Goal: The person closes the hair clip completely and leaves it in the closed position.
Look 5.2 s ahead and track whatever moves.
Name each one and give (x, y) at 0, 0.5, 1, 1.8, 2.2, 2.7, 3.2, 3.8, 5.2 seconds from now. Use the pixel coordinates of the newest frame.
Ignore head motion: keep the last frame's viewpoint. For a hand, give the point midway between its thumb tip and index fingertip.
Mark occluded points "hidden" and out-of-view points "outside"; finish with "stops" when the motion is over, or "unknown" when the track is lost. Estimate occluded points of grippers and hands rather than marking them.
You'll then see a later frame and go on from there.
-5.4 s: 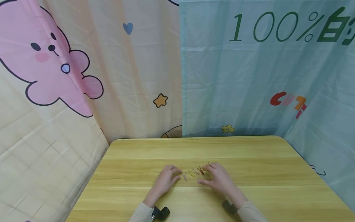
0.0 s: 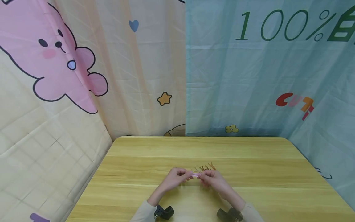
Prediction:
pink hair clip: (195, 176) (195, 175) (196, 175) (195, 175) (195, 175) (194, 176) (194, 176) (193, 176) (177, 170)
left hand: (191, 177) (191, 177) (191, 177) (190, 177) (190, 178) (190, 177) (190, 176) (191, 175) (176, 174)

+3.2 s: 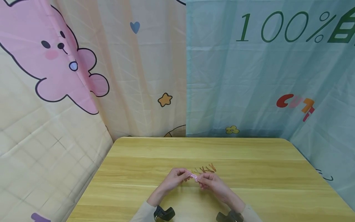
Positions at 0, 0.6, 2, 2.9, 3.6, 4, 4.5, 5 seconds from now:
pink hair clip: (194, 177) (193, 177) (178, 171) (174, 174) stops
left hand: (190, 176) (191, 176) (176, 175) (171, 178) stops

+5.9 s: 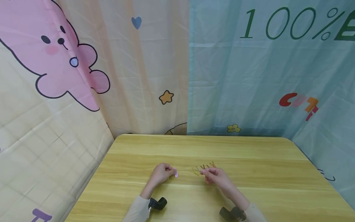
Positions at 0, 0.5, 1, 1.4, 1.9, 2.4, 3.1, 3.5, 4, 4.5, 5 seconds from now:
left hand: (174, 174) (177, 173) (178, 174) (180, 174) (181, 174) stops

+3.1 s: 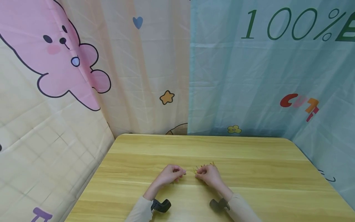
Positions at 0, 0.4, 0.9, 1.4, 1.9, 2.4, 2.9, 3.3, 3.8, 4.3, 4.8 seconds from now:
right hand: (195, 176) (196, 176) (197, 177) (199, 176) (201, 174) (202, 172) (199, 173) (197, 176) (195, 178) stops

